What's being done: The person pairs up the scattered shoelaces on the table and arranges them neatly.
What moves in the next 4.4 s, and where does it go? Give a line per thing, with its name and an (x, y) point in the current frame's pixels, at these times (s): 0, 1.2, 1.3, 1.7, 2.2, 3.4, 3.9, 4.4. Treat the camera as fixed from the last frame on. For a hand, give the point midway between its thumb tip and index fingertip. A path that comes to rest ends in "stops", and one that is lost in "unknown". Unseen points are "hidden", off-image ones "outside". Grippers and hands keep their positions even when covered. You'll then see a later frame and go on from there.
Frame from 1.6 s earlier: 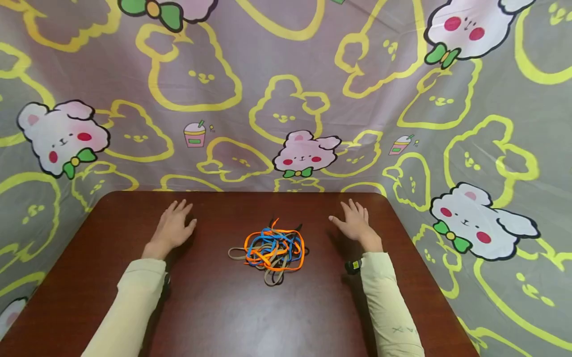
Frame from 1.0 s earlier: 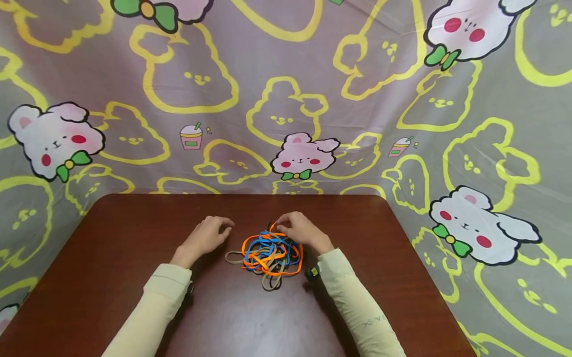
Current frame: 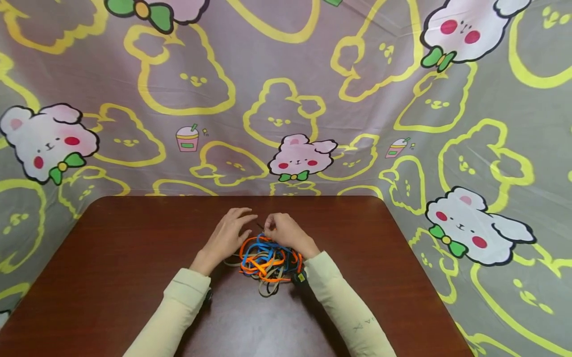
black shoelace: (262, 228) (261, 219) (259, 218) (256, 220) (260, 218) (256, 217) (252, 215) (253, 213)
left hand: (254, 224) (239, 208) (232, 207) (203, 209) (171, 208) (130, 207) (120, 206) (114, 207)
right hand: (265, 231) (272, 233) (274, 233) (283, 232) (300, 229) (326, 227) (337, 223) (346, 220)

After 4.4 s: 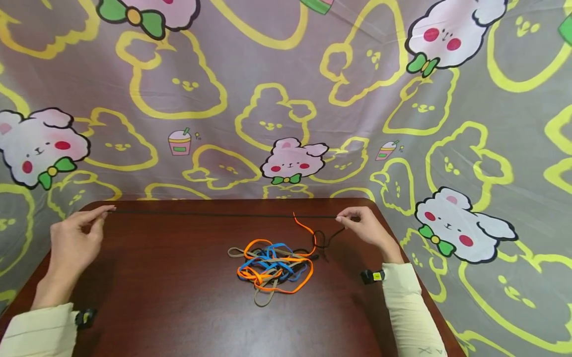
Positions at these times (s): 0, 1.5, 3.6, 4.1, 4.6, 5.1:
black shoelace: (246, 215) (244, 223) (221, 226) (221, 229) (224, 230) (228, 223)
left hand: (105, 210) (76, 220) (6, 219) (15, 225) (33, 229) (56, 214)
right hand: (338, 221) (371, 225) (404, 231) (407, 231) (396, 224) (381, 204)

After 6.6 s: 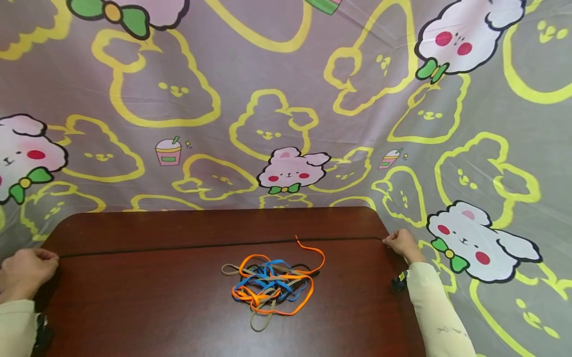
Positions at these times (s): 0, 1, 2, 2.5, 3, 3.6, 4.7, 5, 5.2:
black shoelace: (225, 245) (225, 229) (230, 230) stops
black shoelace: (288, 286) (288, 286) (288, 286) (283, 284) (258, 303) (259, 276) (270, 258) stops
tangle of orange, blue and tan shoelaces: (270, 285) (270, 285) (270, 285) (266, 287) (245, 315) (245, 327) (255, 352) stops
left hand: (43, 261) (60, 247) (151, 209) (207, 221) (222, 232) (257, 249) (265, 274) (262, 275) (260, 272)
right hand: (387, 244) (378, 232) (321, 241) (286, 275) (270, 306) (261, 268) (299, 240) (316, 233) (325, 230)

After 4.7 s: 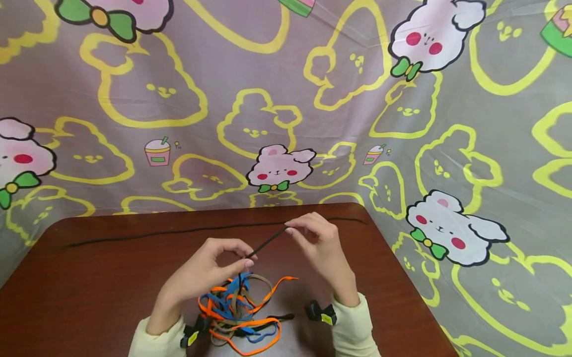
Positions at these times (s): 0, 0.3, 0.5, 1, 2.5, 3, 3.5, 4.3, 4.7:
black shoelace: (259, 249) (258, 249) (255, 248) (255, 230) (260, 244) (261, 234) (253, 226) (246, 227) (246, 226)
left hand: (254, 263) (251, 263) (249, 261) (234, 238) (231, 263) (214, 255) (184, 240) (163, 241) (173, 240)
right hand: (286, 230) (302, 222) (311, 220) (327, 215) (363, 208) (380, 205) (388, 206) (395, 207) (393, 209)

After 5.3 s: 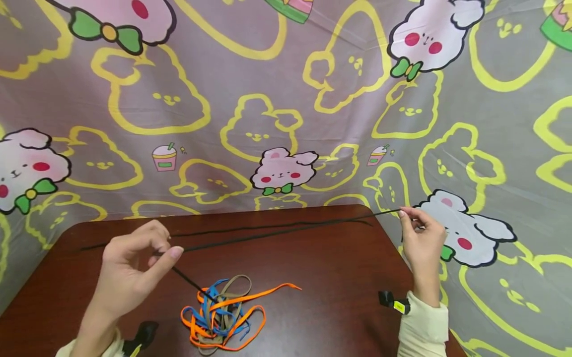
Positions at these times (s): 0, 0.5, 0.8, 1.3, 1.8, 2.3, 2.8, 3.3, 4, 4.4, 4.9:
black shoelace: (250, 238) (243, 239) (240, 240) (239, 240) (237, 240) (232, 244) (228, 245) stops
left hand: (171, 255) (158, 261) (148, 262) (144, 261) (143, 265) (124, 268) (110, 264) (94, 261) (84, 262) (80, 263) (70, 260)
right hand: (402, 211) (400, 210) (400, 210) (402, 210) (401, 211) (411, 215) (412, 218) (410, 223) (404, 228) (397, 228) (398, 228)

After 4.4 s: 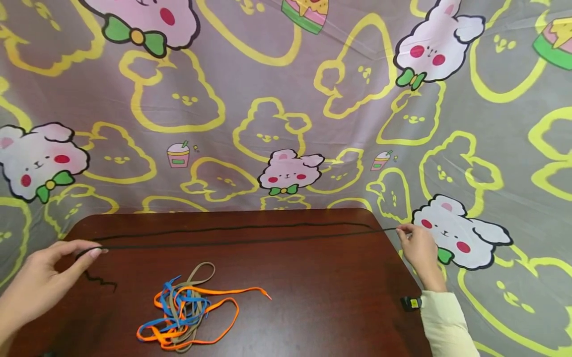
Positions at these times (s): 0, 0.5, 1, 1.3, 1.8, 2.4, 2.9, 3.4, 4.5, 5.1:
black shoelace: (232, 242) (235, 242) (235, 240) (233, 243) (233, 243) (234, 245) (234, 246) (233, 252) stops
left hand: (100, 251) (89, 248) (85, 249) (82, 253) (72, 254) (65, 255) (74, 258) (65, 263) stops
right hand: (398, 230) (400, 230) (398, 229) (397, 228) (394, 229) (396, 229) (395, 232) (394, 236) (390, 245) (387, 248)

